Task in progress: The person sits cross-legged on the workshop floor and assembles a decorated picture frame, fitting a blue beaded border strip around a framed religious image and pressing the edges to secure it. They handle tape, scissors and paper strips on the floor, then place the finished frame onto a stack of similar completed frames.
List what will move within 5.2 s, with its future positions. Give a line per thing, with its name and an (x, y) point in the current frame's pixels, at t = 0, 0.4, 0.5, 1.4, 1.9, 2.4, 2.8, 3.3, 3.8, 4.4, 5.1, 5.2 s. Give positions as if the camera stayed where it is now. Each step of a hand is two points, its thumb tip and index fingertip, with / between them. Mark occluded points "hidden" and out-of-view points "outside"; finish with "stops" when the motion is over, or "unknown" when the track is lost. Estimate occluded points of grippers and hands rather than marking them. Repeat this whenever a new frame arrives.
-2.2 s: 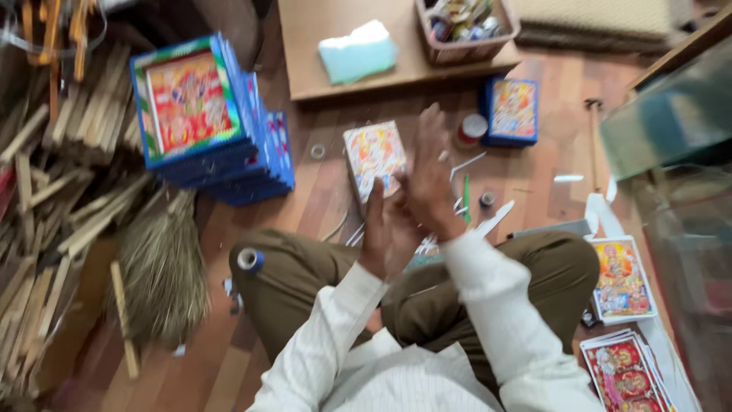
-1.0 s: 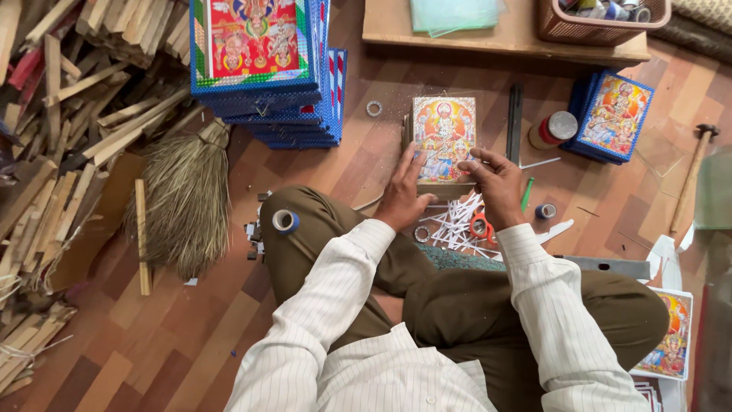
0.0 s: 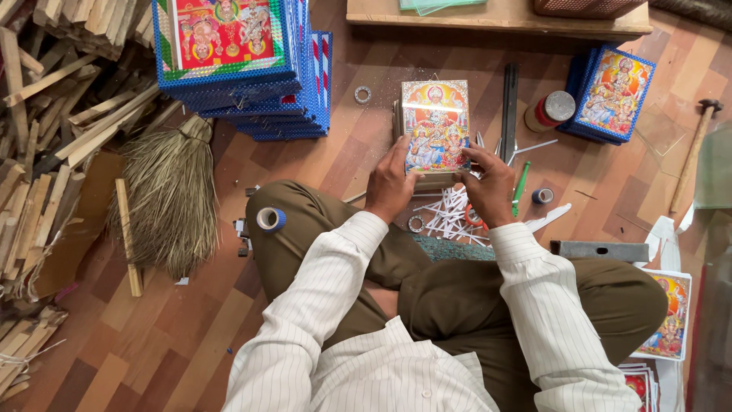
blue patterned tape roll: (270, 219) (270, 219) (270, 219) (270, 219) (270, 219) (270, 219) (270, 219) (270, 219) (276, 219) (394, 198) (447, 214) (447, 212)
left hand: (418, 175)/(407, 134) (420, 174)/(399, 125) (420, 174)/(398, 124) (412, 185)/(388, 137) (405, 184)/(391, 145) (407, 183)/(393, 149) (408, 185)/(390, 147) (326, 242)/(304, 233) (289, 213)/(258, 190) (385, 195)/(393, 172) (437, 217)/(434, 201) (440, 216)/(436, 198)
right hand: (458, 173)/(463, 149) (456, 173)/(462, 148) (456, 173)/(463, 148) (452, 183)/(468, 150) (459, 180)/(467, 169) (460, 182)/(468, 175) (458, 184)/(468, 174) (484, 174)/(493, 162) (451, 204)/(456, 191) (451, 220)/(448, 200) (458, 224)/(459, 203) (458, 220)/(456, 202)

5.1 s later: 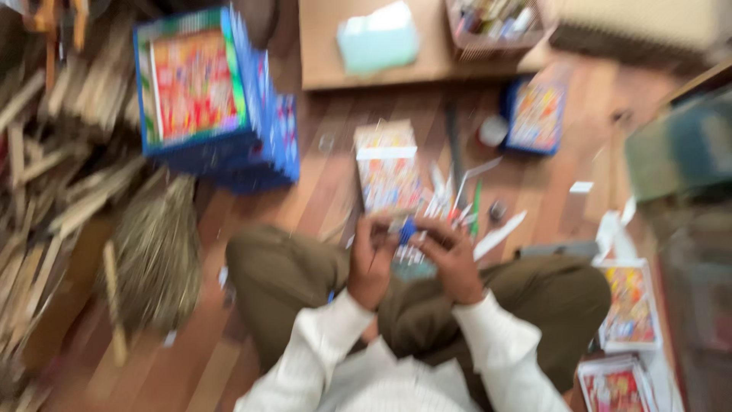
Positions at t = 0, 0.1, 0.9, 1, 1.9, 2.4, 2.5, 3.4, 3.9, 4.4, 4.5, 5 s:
blue patterned tape roll: (405, 231) (404, 230) (392, 247) (383, 244) (355, 224) (355, 223) (354, 223) (355, 222) (360, 226) stops
left hand: (395, 235)/(390, 221) (397, 233)/(391, 218) (403, 253)/(389, 249) (395, 244)/(383, 240) (370, 220)/(364, 217) (371, 218)/(365, 218) (371, 217)/(364, 217) (370, 216)/(366, 217) stops
right hand: (415, 239)/(415, 221) (414, 235)/(412, 220) (411, 241)/(413, 241) (421, 231)/(423, 233) (428, 213)/(428, 216) (428, 212)/(428, 216) (428, 211)/(428, 215) (425, 209)/(428, 215) (425, 206)/(430, 200) (386, 242)/(377, 210) (391, 241)/(386, 210) (414, 217)/(418, 205)

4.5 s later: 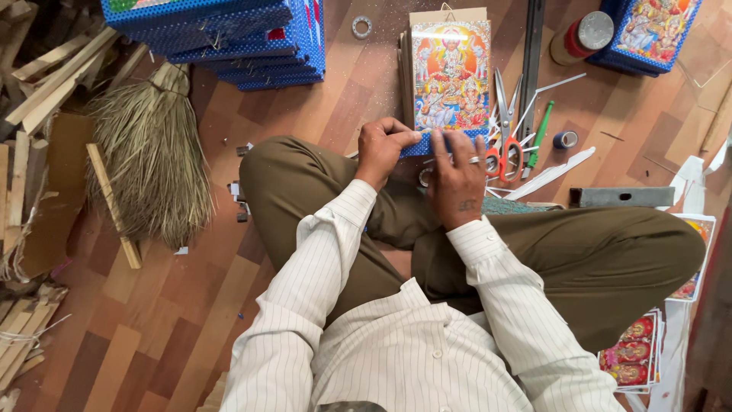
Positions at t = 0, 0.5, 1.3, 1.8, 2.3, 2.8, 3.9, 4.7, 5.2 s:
glass-covered deity picture panel: (451, 78) (452, 79) (466, 96) (473, 98) (473, 97) (477, 100) (480, 100) (476, 102) (480, 96)
blue patterned tape roll: (403, 144) (404, 145) (427, 168) (436, 160) stops
left hand: (415, 134)/(411, 135) (415, 133)/(410, 135) (437, 150)/(437, 150) (447, 86)/(433, 41) (443, 81)/(431, 38) (441, 83)/(433, 38) (448, 134)/(447, 66) (449, 130)/(448, 63) (451, 128)/(447, 59)
right hand: (435, 168)/(437, 130) (467, 141)/(476, 126) (473, 133)/(468, 133) (474, 133)/(475, 129) (477, 130)/(475, 126) (494, 128)/(480, 115) (519, 133)/(491, 109) (516, 125)/(495, 127) (479, 111)/(496, 113)

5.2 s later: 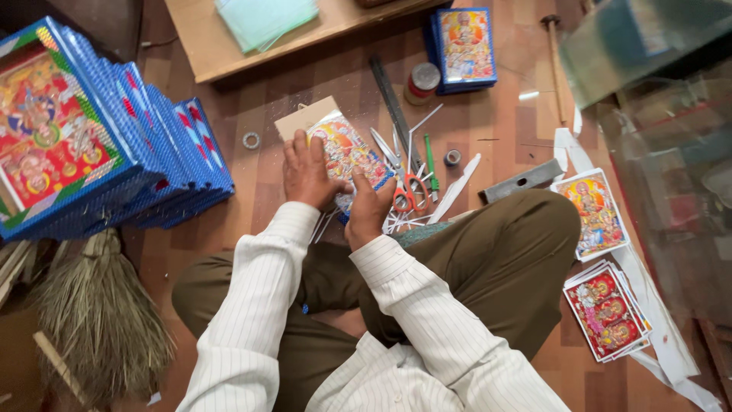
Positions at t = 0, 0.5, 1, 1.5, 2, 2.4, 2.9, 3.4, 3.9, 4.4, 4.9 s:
glass-covered deity picture panel: (349, 160) (347, 153) (348, 161) (347, 156) (352, 162) (351, 162) (370, 242) (373, 264) (369, 255) (372, 255) (363, 258)
blue patterned tape roll: (347, 219) (347, 219) (347, 219) (350, 218) (353, 217) (354, 217) (384, 235) (421, 256) (422, 243) (417, 238) (415, 235)
left hand: (349, 189)/(318, 141) (348, 184)/(320, 139) (352, 190)/(322, 136) (351, 187)/(320, 137) (345, 169)/(313, 125) (348, 171)/(312, 128) (366, 253)/(348, 218) (352, 253)/(350, 256) (350, 232)/(355, 235) (350, 220)/(352, 234) (348, 213)/(348, 223)
right hand: (357, 170)/(377, 164) (354, 171)/(382, 177) (385, 139)/(369, 135) (368, 158)/(361, 171) (375, 170)/(369, 171) (357, 186)/(359, 180) (399, 242)/(385, 227) (399, 262)/(388, 250) (397, 227)/(396, 228) (396, 222)/(391, 206) (380, 237)/(370, 223)

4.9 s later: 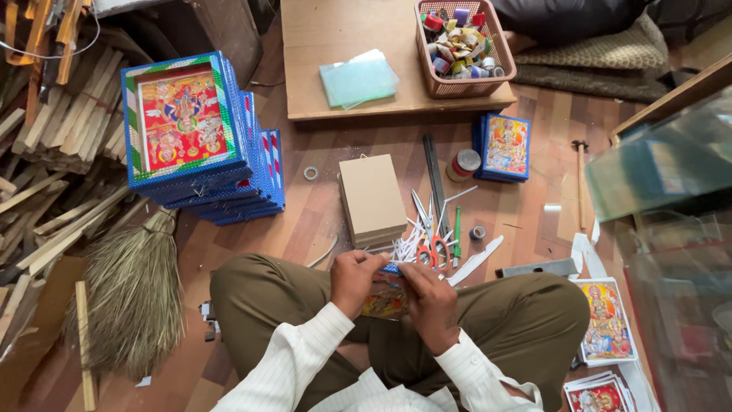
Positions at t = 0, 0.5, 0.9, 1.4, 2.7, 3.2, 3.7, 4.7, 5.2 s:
glass-covered deity picture panel: (387, 294) (393, 291) (391, 296) (418, 298) (394, 295) (389, 295) (392, 238) (381, 218) (380, 217)
blue patterned tape roll: (436, 288) (435, 285) (434, 282) (427, 289) (423, 291) (431, 280) (439, 268) (412, 256) (409, 258)
left hand: (384, 251)/(380, 261) (394, 274)/(393, 258) (384, 278)/(375, 273) (419, 287)/(419, 283) (396, 278)/(390, 270) (382, 277)/(378, 268) (344, 243)/(337, 237) (405, 284)/(411, 264) (408, 281)/(408, 268)
right hand: (407, 279)/(402, 262) (409, 278)/(400, 265) (451, 265)/(433, 260) (438, 275)/(430, 268) (432, 273)/(436, 267) (420, 283)/(417, 270) (432, 240)/(426, 239) (413, 225)/(407, 230) (411, 226)/(407, 229)

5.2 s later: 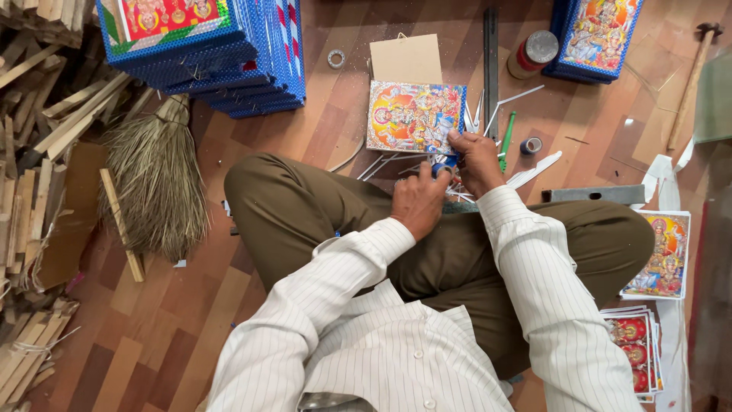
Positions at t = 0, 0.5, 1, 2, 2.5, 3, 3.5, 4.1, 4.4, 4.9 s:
blue patterned tape roll: (444, 167) (351, 159) (360, 158) (356, 152) (353, 155) (354, 155) (353, 152) stops
left hand: (439, 192)/(441, 178) (363, 160)/(349, 164) (371, 156)/(364, 141) (369, 153)/(363, 140) (366, 157)/(362, 139) (368, 158)/(362, 139) (367, 153)/(363, 140) (367, 149)/(362, 141) stops
right hand: (451, 129)/(446, 133) (449, 129)/(446, 134) (456, 116)/(467, 82) (457, 121)/(463, 91) (455, 121)/(463, 92) (454, 120)/(464, 88) (468, 148)/(474, 118) (457, 161)/(459, 157) stops

